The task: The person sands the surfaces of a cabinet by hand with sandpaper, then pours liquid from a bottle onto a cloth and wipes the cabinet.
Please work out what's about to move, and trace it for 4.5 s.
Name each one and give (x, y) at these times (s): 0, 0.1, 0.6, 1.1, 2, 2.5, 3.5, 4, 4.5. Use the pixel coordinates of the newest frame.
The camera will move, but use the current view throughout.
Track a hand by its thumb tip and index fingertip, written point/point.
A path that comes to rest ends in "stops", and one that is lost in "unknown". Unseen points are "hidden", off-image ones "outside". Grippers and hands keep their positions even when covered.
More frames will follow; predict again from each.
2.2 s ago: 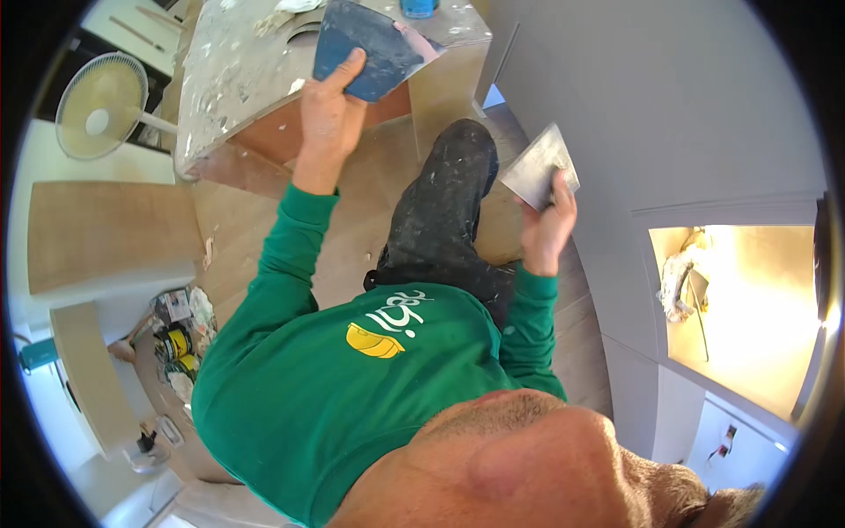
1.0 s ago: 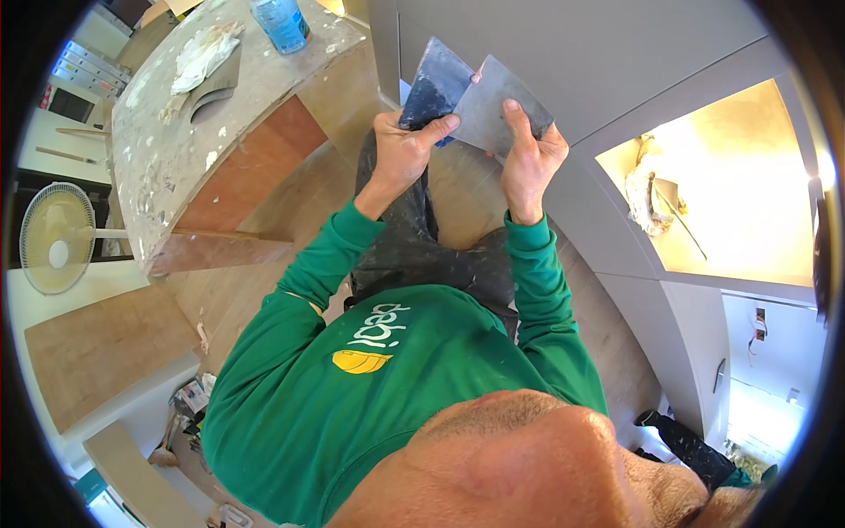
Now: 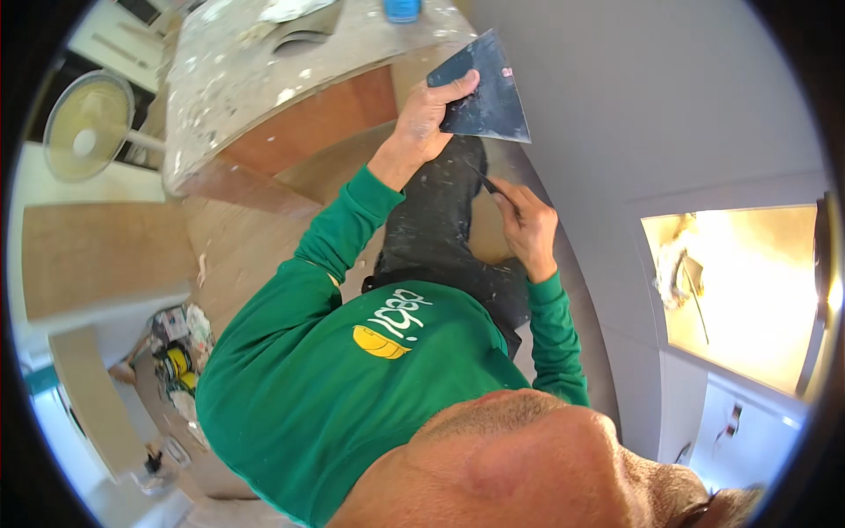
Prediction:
dark blue putty scraper: (485, 92) (419, 84) (236, 100) stops
grey metal putty scraper: (486, 182) (506, 184) (529, 187) (536, 230) (505, 205) (456, 176) (491, 193) (493, 208) (521, 242)
white cloth: (293, 8) (293, 8) (293, 8) outside (485, 97) (445, 96) outside outside (494, 171)
plastic bottle with blue label: (403, 8) (403, 8) (403, 8) (403, 8) (403, 8) (403, 8) (403, 8) outside (533, 163)
tan bottle cap: hidden hidden hidden hidden hidden outside outside outside (570, 150)
left hand: (464, 70)/(472, 70) (385, 46)/(400, 48) (212, 78)/(193, 88) outside (475, 52)/(470, 60) (368, 50)/(375, 37) outside outside (538, 171)/(545, 132)
right hand: (506, 186)/(510, 171) (509, 181)/(510, 177) (537, 180)/(536, 178) (551, 230)/(554, 226) (532, 149)/(519, 142) (472, 155)/(473, 160) (509, 174)/(500, 168) (510, 176)/(500, 172) (497, 188)/(539, 136)

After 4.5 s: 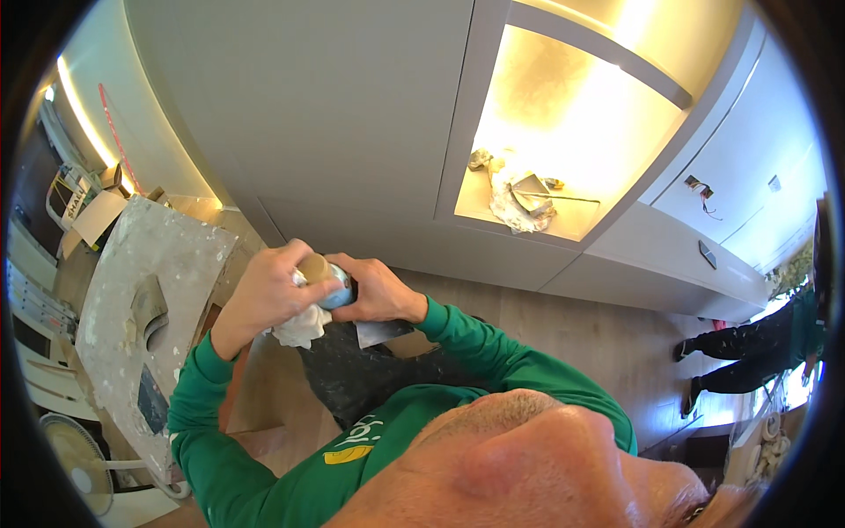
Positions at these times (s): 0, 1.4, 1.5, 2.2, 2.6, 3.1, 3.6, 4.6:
grey metal putty scraper: (382, 331) (437, 335) (436, 334) (459, 282) (473, 281) (481, 282) (484, 282) (556, 347)
white cloth: (301, 321) (363, 322) (363, 320) (359, 255) (379, 273) (391, 279) (393, 281) (459, 167)
plastic bottle with blue label: (330, 284) (400, 297) (401, 295) (419, 234) (427, 238) (432, 240) (434, 242) (549, 301)
tan bottle cap: (313, 268) hidden hidden (407, 204) (417, 210) (424, 212) (427, 213) hidden
left hand: (330, 288)/(312, 261) (374, 262)/(390, 252) (368, 260)/(384, 249) (345, 229)/(349, 223) (372, 245)/(374, 226) (382, 251)/(385, 235) (385, 252)/(389, 239) (445, 133)/(454, 131)
right hand: (331, 319)/(322, 261) (395, 325)/(382, 274) (396, 321)/(385, 270) (419, 261)/(409, 214) (438, 255)/(421, 216) (443, 255)/(437, 224) (446, 256)/(444, 227) (536, 306)/(550, 276)

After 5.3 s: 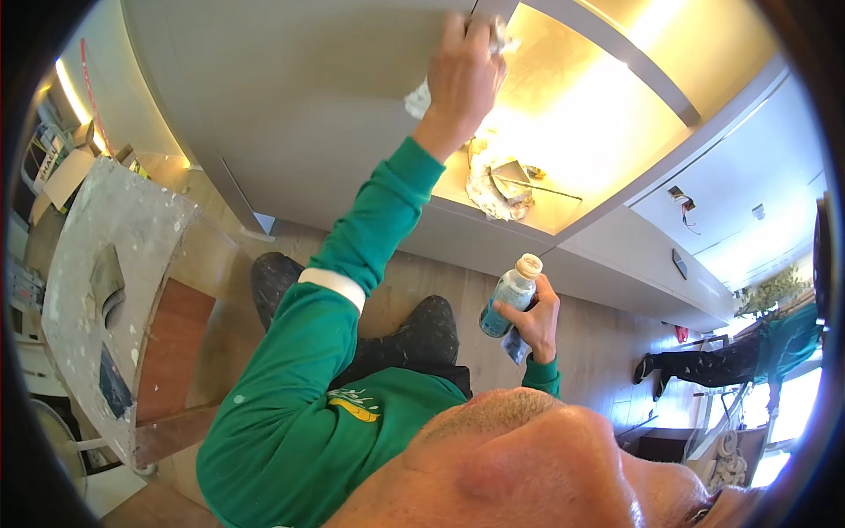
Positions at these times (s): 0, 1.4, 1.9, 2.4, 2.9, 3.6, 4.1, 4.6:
grey metal putty scraper: (515, 346) (498, 337) (497, 341) (485, 333) (456, 324) (356, 345) (335, 331) (295, 316)
white cloth: (425, 92) (418, 86) (446, 127) (419, 26) (318, 282) (263, 337) (236, 323) (208, 313)
plastic bottle with blue label: (510, 298) (494, 288) (492, 293) (483, 286) (431, 280) (291, 313) (275, 285) (239, 269)
left hand: (492, 53)/(494, 25) (483, 43)/(485, 22) (456, 101)/(460, 81) outside (333, 225)/(333, 244) (259, 270)/(275, 261) (248, 290)/(238, 272) (212, 265)/(210, 256)
right hand: (497, 302)/(513, 275) (480, 296)/(496, 269) (476, 299)/(491, 272) (464, 293)/(479, 262) (417, 297)/(419, 251) (303, 345)/(266, 289) (285, 313)/(284, 268) (255, 293)/(263, 257)

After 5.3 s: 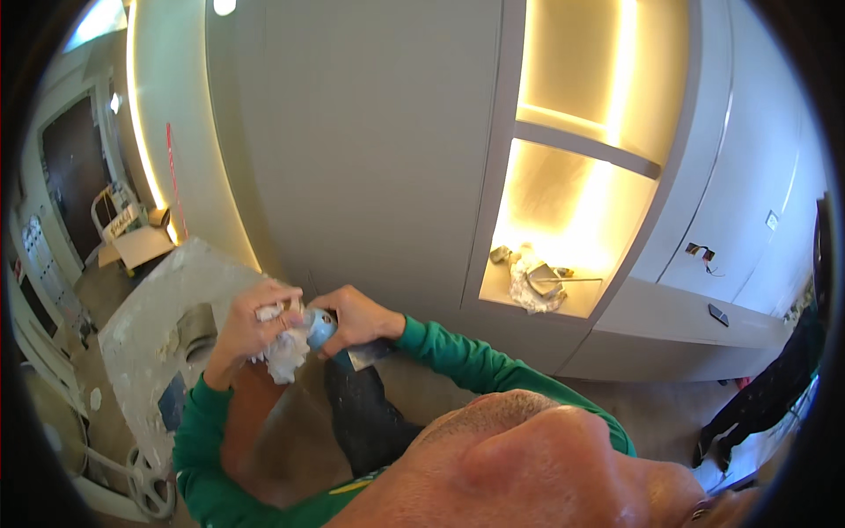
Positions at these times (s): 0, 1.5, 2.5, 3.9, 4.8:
grey metal putty scraper: (368, 354) (283, 306) hidden (284, 301) (284, 301)
white cloth: (284, 347) (180, 359) (240, 362) (428, 315) (389, 432)
plastic bottle with blue label: (318, 327) (237, 287) stops
dark sandpaper sheet: (197, 327) (206, 325) (240, 298) (447, 268) (532, 93)
left hand: (304, 319)/(301, 291) (198, 341)/(194, 319) (218, 322)/(206, 322) (433, 284)/(431, 290) (390, 398)/(398, 405)
right hand: (325, 354)/(315, 323) (293, 282)/(295, 282) (263, 297)/(263, 301) (439, 259)/(434, 264) (528, 67)/(524, 78)

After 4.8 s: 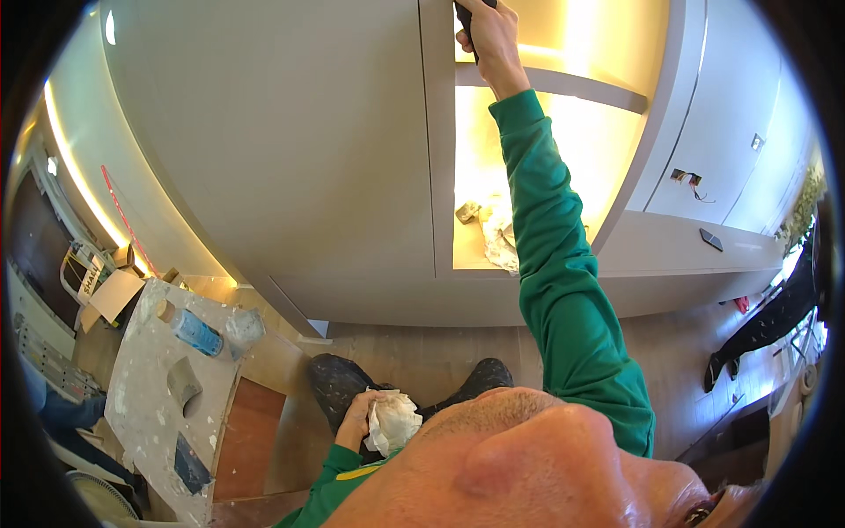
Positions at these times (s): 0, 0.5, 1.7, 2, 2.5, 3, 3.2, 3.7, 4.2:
white cloth: (392, 422) (392, 417) hidden hidden hidden (401, 401) stops
dark sandpaper sheet: (469, 20) (465, 14) outside outside outside outside outside outside hidden
right hand: outside/(455, 3) outside outside outside unknown

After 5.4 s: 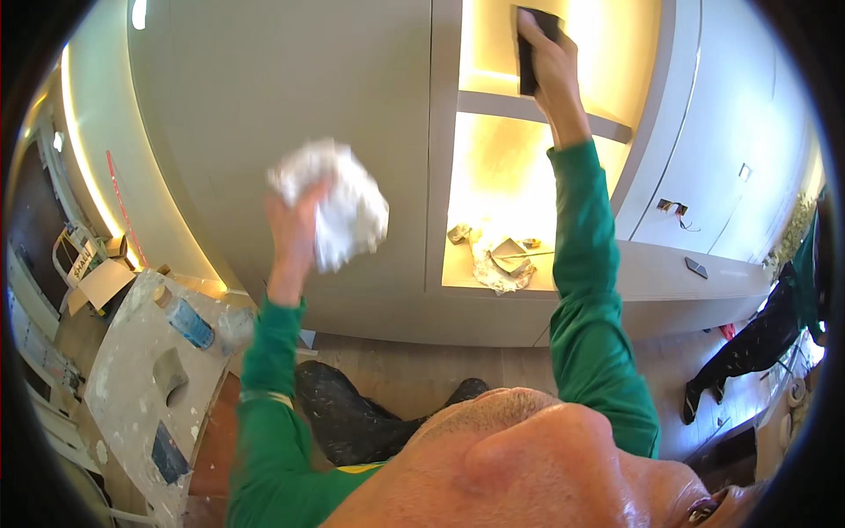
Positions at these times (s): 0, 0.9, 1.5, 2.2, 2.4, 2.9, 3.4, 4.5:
white cloth: (337, 202) (381, 14) (402, 71) (425, 138) (434, 222) (363, 303) (347, 318) (331, 332)
dark sandpaper sheet: (535, 49) (556, 161) (530, 155) (547, 79) (516, 96) (476, 111) (470, 87) (489, 115)
left hand: (328, 179)/(324, 160) outside outside (450, 158)/(463, 132) (445, 219)/(445, 196) (344, 283)/(346, 284) (330, 300)/(334, 301) (277, 322)/(325, 303)
right hand: (520, 12)/(514, 21) (558, 129)/(547, 138) (529, 129)/(521, 126) (536, 44)/(530, 50) (498, 62)/(499, 68) (465, 83)/(465, 89) (468, 47)/(472, 52) (480, 83)/(479, 87)

